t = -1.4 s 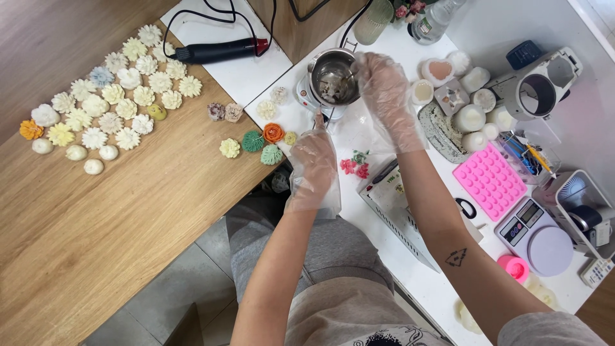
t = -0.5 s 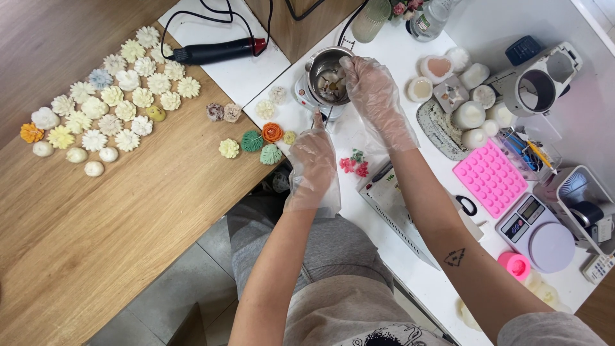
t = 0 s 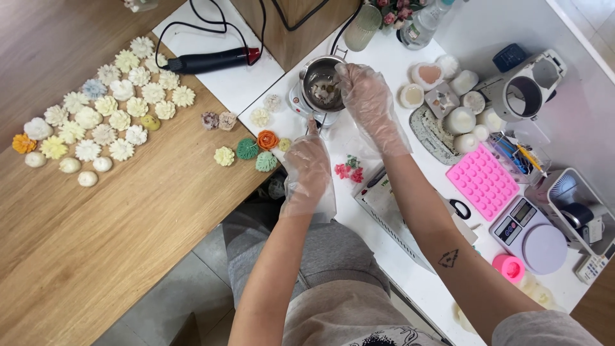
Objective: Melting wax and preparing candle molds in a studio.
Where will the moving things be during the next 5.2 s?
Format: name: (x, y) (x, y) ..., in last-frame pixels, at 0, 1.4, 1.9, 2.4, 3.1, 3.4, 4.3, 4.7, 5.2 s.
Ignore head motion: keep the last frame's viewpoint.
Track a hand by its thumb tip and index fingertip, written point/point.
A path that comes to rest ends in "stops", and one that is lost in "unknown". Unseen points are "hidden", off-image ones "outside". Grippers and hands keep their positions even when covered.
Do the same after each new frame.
small gold metal spoon: (335, 85) (338, 81) (342, 84) (335, 85) (350, 79) (350, 84) (353, 74) (351, 87) (353, 89)
right hand: (343, 70)/(343, 74) (345, 70)/(347, 82) (354, 72)/(349, 82) (346, 68)/(344, 81) (361, 58)/(356, 71) (374, 62)/(361, 75) (383, 58)/(368, 70) (377, 62)/(365, 80) (382, 67)/(369, 82)

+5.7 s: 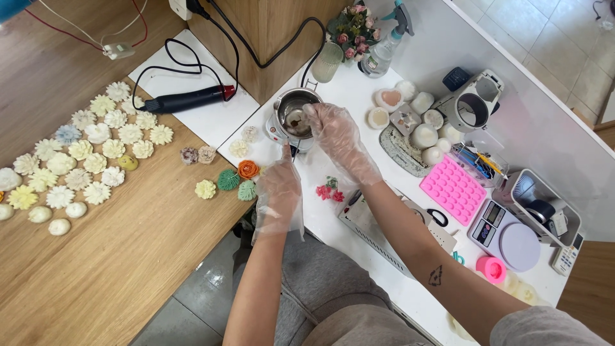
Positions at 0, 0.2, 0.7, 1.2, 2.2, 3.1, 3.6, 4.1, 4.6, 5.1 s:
left hand: (278, 170)/(276, 156) (277, 169)/(279, 143) (277, 173)/(274, 170) (276, 169)/(277, 144) (279, 168)/(278, 143) (277, 172)/(281, 144) (280, 172)/(274, 152) (281, 173)/(278, 144) stops
right hand: (308, 105)/(310, 116) (311, 108)/(314, 115) (316, 106)/(314, 110) (311, 100)/(311, 108) (313, 95)/(315, 98) (311, 100)/(312, 104) (304, 100)/(304, 100) (300, 102)/(301, 99) (303, 98)/(305, 106) (303, 97)/(307, 109)

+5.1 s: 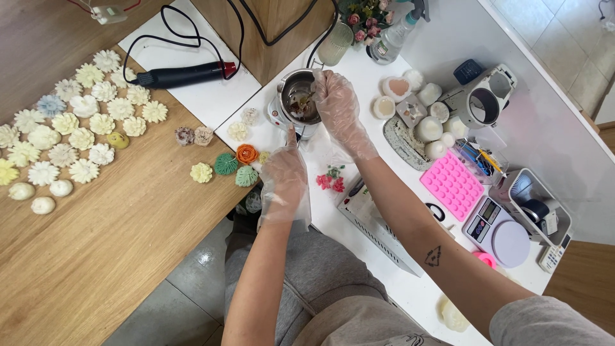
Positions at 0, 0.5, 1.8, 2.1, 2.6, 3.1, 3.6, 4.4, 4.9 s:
small gold metal spoon: (308, 99) (304, 102) (302, 94) (304, 92) (310, 99) (303, 91) (313, 87) (312, 100) (302, 104)
right hand: (315, 75)/(317, 89) (311, 79)/(316, 89) (307, 82)/(312, 94) (311, 78)/(316, 89) (312, 74)/(314, 94) (311, 72)/(316, 86) (318, 68)/(318, 88) (315, 80)/(320, 94) (309, 91)/(316, 95)

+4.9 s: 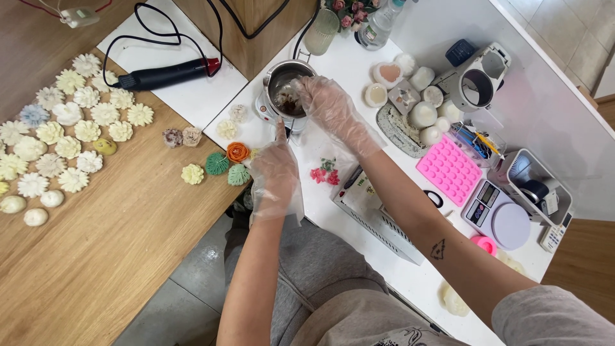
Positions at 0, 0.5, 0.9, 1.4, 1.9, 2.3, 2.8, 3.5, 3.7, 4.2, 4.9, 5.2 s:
small gold metal spoon: (292, 99) (290, 90) (295, 88) (290, 89) (295, 90) (296, 90) (299, 92) (301, 91) (296, 90) (305, 83) (306, 91) (306, 90)
left hand: (281, 156)/(274, 122) (278, 155)/(272, 130) (274, 154)/(274, 124) (277, 158)/(275, 121) (274, 155)/(274, 121) (278, 155)/(274, 121) (276, 157)/(276, 120) (266, 150)/(273, 118) (271, 153)/(274, 120) (273, 155)/(276, 120) (283, 156)/(276, 118) (270, 152)/(274, 120)
right hand: (298, 85)/(306, 89) (297, 74)/(301, 80) (299, 72)/(301, 72) (293, 72)/(294, 72) (296, 65)/(296, 68) (306, 62)/(308, 76) (306, 70)/(308, 75) (305, 65)/(306, 85) (301, 68)/(303, 86) (316, 59)/(315, 79) (320, 83)/(321, 91) (314, 82)/(316, 87)

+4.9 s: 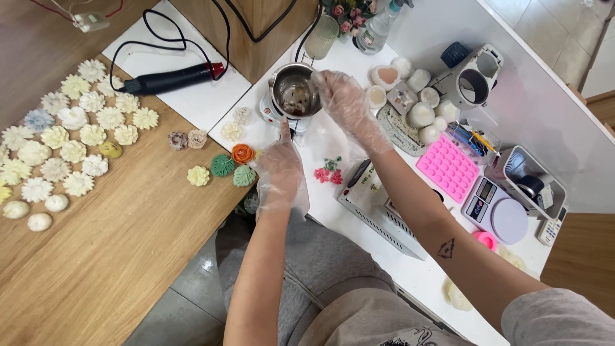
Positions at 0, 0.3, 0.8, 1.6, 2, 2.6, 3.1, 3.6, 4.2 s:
small gold metal spoon: (309, 93) (309, 92) (300, 99) (321, 82) (313, 82) (314, 99) (307, 96) (315, 94) (313, 100)
left hand: (286, 158)/(280, 121) (274, 154)/(278, 122) (284, 158)/(280, 124) (279, 156)/(283, 120) (273, 148)/(275, 113) (279, 155)/(266, 117) (279, 161)/(267, 124) (285, 163)/(269, 126) (286, 163)/(275, 124)
right hand: (322, 85)/(324, 93) (317, 85)/(319, 89) (309, 96)/(311, 92) (333, 73)/(327, 78) (335, 82)/(328, 82) (332, 103)/(329, 102) (319, 100)/(317, 99) (325, 91)/(320, 97) (319, 94)/(316, 102)

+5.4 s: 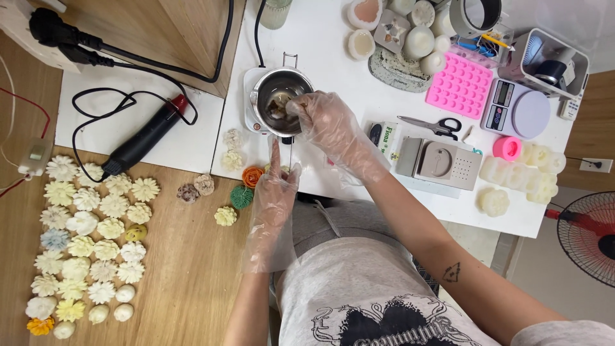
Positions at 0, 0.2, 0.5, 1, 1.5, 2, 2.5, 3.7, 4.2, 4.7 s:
small gold metal spoon: (285, 104) (285, 105) (286, 110) (292, 104) (287, 109) (289, 106) (298, 101) (305, 100) (301, 101) (304, 97)
right hand: (292, 110)/(295, 105) (291, 113)/(296, 109) (293, 112)/(296, 109) (296, 92)/(301, 101) (292, 102)/(298, 100) (293, 99)/(303, 101) (298, 84)/(301, 96) (307, 96)/(305, 106) (307, 95)/(308, 97) (305, 87)/(311, 87)

